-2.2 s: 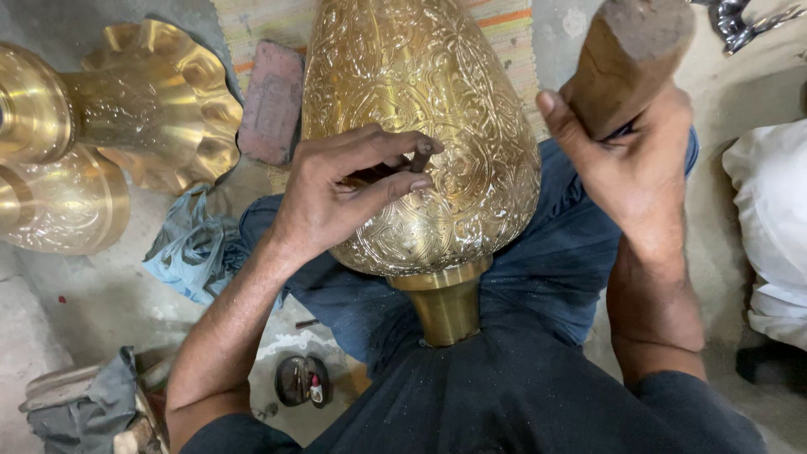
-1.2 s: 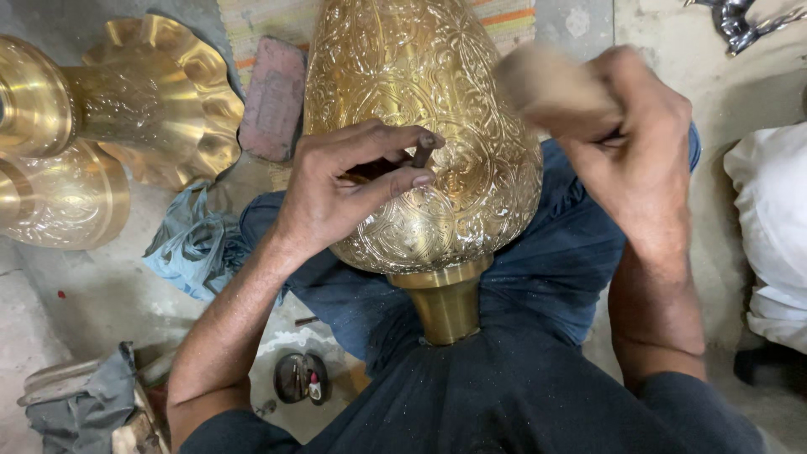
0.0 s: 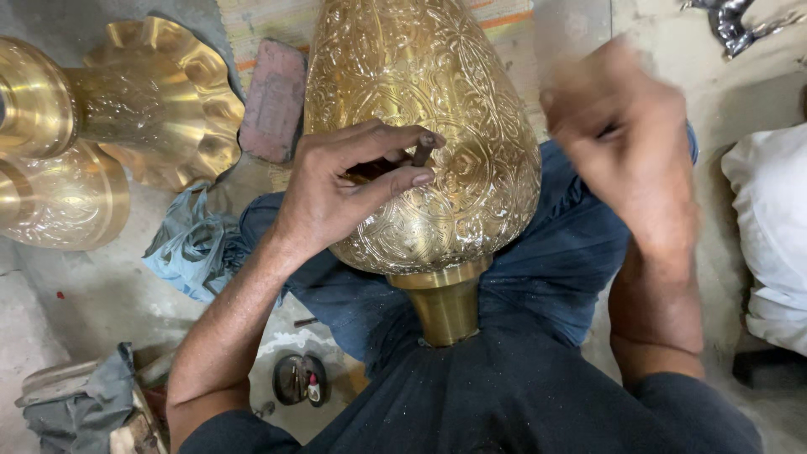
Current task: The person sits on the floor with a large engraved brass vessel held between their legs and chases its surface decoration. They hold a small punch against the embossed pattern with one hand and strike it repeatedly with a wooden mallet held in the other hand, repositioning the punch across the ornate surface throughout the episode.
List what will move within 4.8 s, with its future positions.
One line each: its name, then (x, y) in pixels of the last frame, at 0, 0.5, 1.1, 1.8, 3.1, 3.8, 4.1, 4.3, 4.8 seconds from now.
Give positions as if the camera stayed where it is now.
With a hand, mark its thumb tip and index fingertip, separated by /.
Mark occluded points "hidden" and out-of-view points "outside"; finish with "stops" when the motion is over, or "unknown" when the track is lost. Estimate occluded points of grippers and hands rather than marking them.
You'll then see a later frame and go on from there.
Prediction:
wooden mallet: (583, 88) (543, 119) (540, 129) (536, 135) (551, 40) (530, 82) (555, 44) (557, 42) (529, 86)
small metal punch: (422, 150) (425, 153) (424, 161) (426, 160) (434, 134) stops
left hand: (420, 179)/(420, 138) (423, 183)/(426, 149) (418, 184)/(420, 147) (424, 185)/(422, 147) (439, 167)/(433, 124) stops
right hand: (562, 120)/(568, 95) (566, 138)/(569, 113) (564, 139)/(567, 108) (557, 154)/(563, 118) (542, 72)/(562, 35) (539, 91)/(557, 63) (530, 92)/(564, 58) (532, 87)/(568, 57) (542, 110)/(539, 63)

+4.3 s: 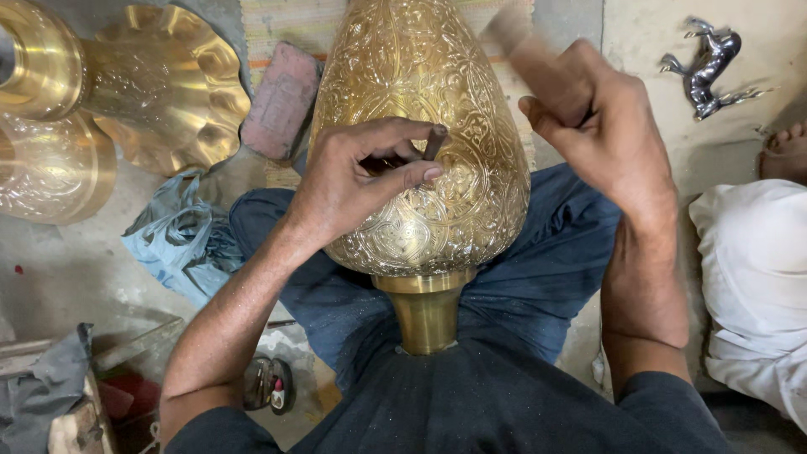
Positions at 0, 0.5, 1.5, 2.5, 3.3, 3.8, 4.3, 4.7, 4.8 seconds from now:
wooden mallet: (552, 76) (524, 112) (522, 121) (521, 121) (542, 81) (519, 127) (524, 122) (536, 117) (530, 121)
right hand: (527, 113)/(561, 90) (534, 135)/(535, 92) (541, 144)/(547, 110) (534, 137)/(541, 103) (529, 110)/(555, 98) (534, 152)/(538, 116) (535, 131)/(546, 109) (534, 145)/(549, 118) (537, 129)/(551, 106)

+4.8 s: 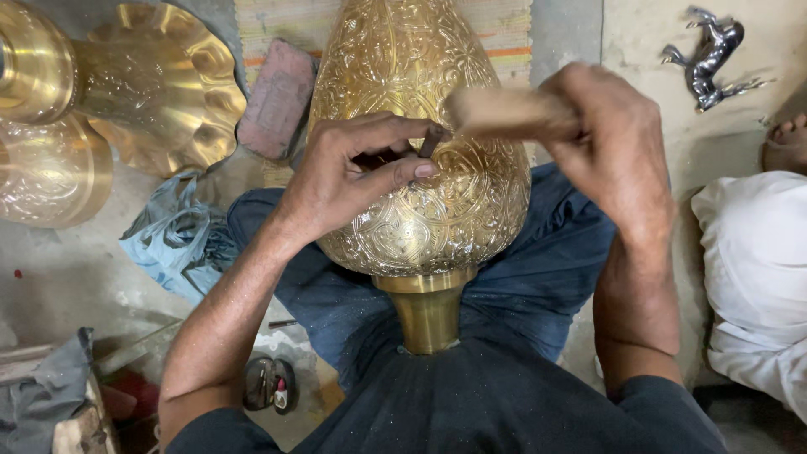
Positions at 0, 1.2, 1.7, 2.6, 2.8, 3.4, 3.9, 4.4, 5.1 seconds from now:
wooden mallet: (530, 116) (543, 129) (587, 166) (548, 201) (544, 185) (495, 138) (503, 94) (513, 108) (511, 120)
small metal punch: (430, 143) (361, 138) (271, 188) (357, 199) (370, 195) (404, 202) (405, 195) (403, 212) (398, 202)
large engraved brass vessel: (417, 149) (417, 149) (413, 148) (405, 151) stops
left hand: (424, 171)/(427, 128) (367, 154)/(362, 138) (280, 193)/(263, 178) (375, 200)/(359, 192) (385, 205)/(357, 184) (421, 209)/(398, 187) (422, 209)/(396, 190) (422, 210)/(400, 200) (411, 208)/(385, 189)
right hand: (537, 125)/(551, 101) (534, 145)/(551, 122) (548, 148)/(573, 141) (519, 180)/(527, 189) (521, 184)/(534, 182) (521, 163)/(503, 112) (512, 109)/(499, 69) (503, 114)/(508, 79) (520, 141)/(523, 90)

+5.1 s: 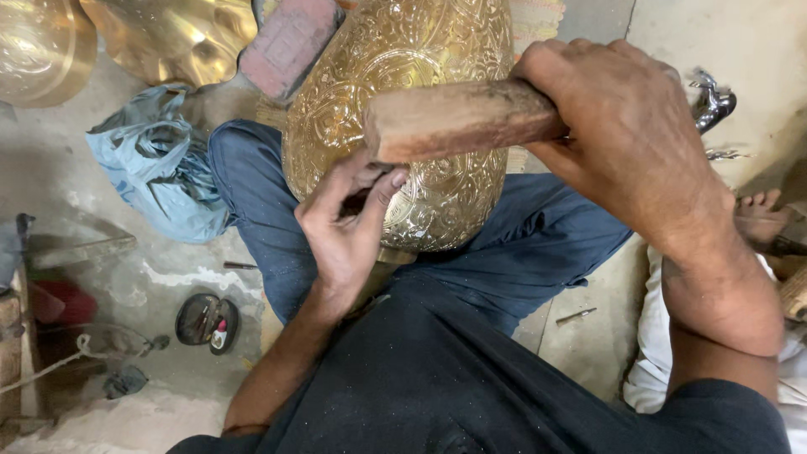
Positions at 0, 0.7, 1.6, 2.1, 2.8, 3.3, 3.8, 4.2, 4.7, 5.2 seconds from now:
wooden mallet: (511, 113) (537, 114) (519, 111) (520, 115) (538, 112) (517, 106) (535, 120) (522, 118) (537, 119) (523, 105)
left hand: (395, 177)/(375, 151) (399, 180)/(388, 156) (402, 182)/(383, 151) (400, 181)/(381, 154) (407, 178)/(390, 150) (405, 181)/(391, 151) (404, 180)/(385, 152) (399, 180)/(380, 152) (401, 177)/(380, 147) (401, 175)/(386, 153)
right hand: (513, 137)/(529, 86) (532, 119)/(539, 84) (524, 128)/(538, 92) (527, 138)/(539, 95) (542, 123)/(545, 83) (506, 130)/(530, 85) (525, 121)/(536, 86) (525, 136)/(536, 96) (526, 124)/(540, 90) (531, 116)/(540, 77)

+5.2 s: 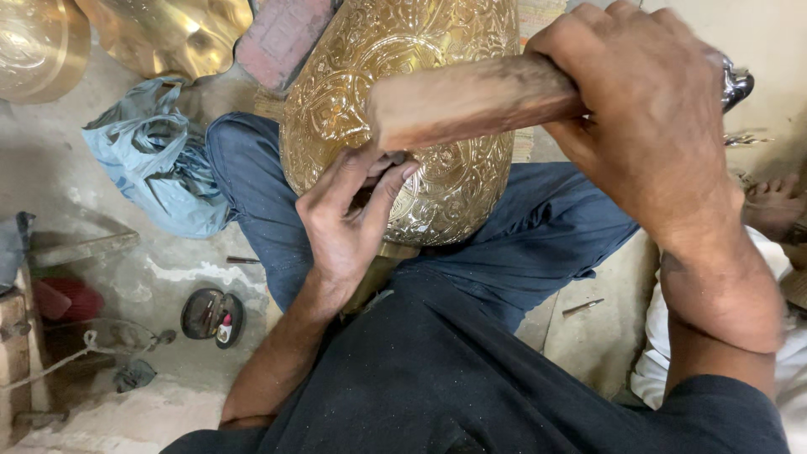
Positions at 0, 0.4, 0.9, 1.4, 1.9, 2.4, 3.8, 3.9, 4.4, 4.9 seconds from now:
wooden mallet: (530, 91) (549, 98) (537, 101) (520, 90) (546, 105) (535, 97) (550, 86) (527, 76) (548, 92) (540, 92)
right hand: (537, 103)/(547, 61) (531, 104)/(546, 63) (545, 120)/(542, 76) (517, 115)/(546, 70) (540, 106)/(543, 67) (542, 111)/(546, 74) (535, 99)/(553, 64) (523, 114)/(549, 61) (531, 97)/(548, 61) (543, 97)/(553, 67)

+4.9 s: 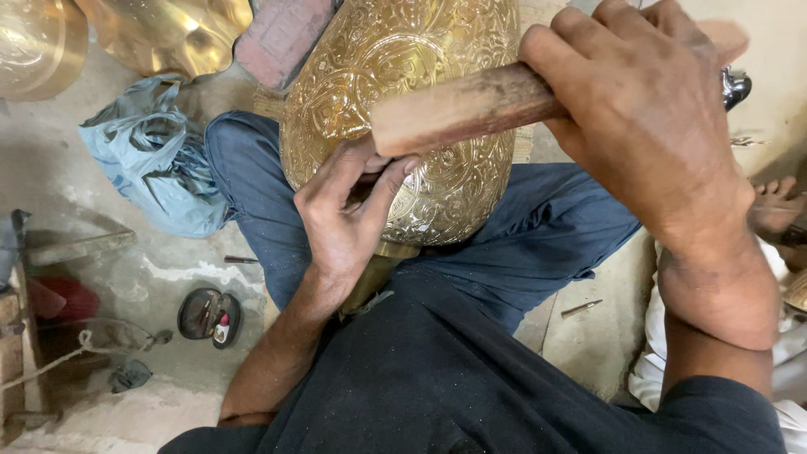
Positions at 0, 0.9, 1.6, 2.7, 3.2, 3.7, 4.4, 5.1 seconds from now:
wooden mallet: (542, 91) (533, 92) (551, 97) (551, 88) (520, 79) (524, 69) (514, 86) (494, 70)
small metal punch: (392, 159) (394, 152) (394, 156) (387, 158) (395, 142) (394, 143) (400, 153) (398, 142)
right hand: (545, 95)/(556, 65) (543, 103)/(560, 77) (543, 91)/(551, 59) (538, 95)/(551, 66) (526, 100)/(550, 66) (540, 95)/(558, 63) (527, 118)/(548, 67) (495, 102)/(515, 49)

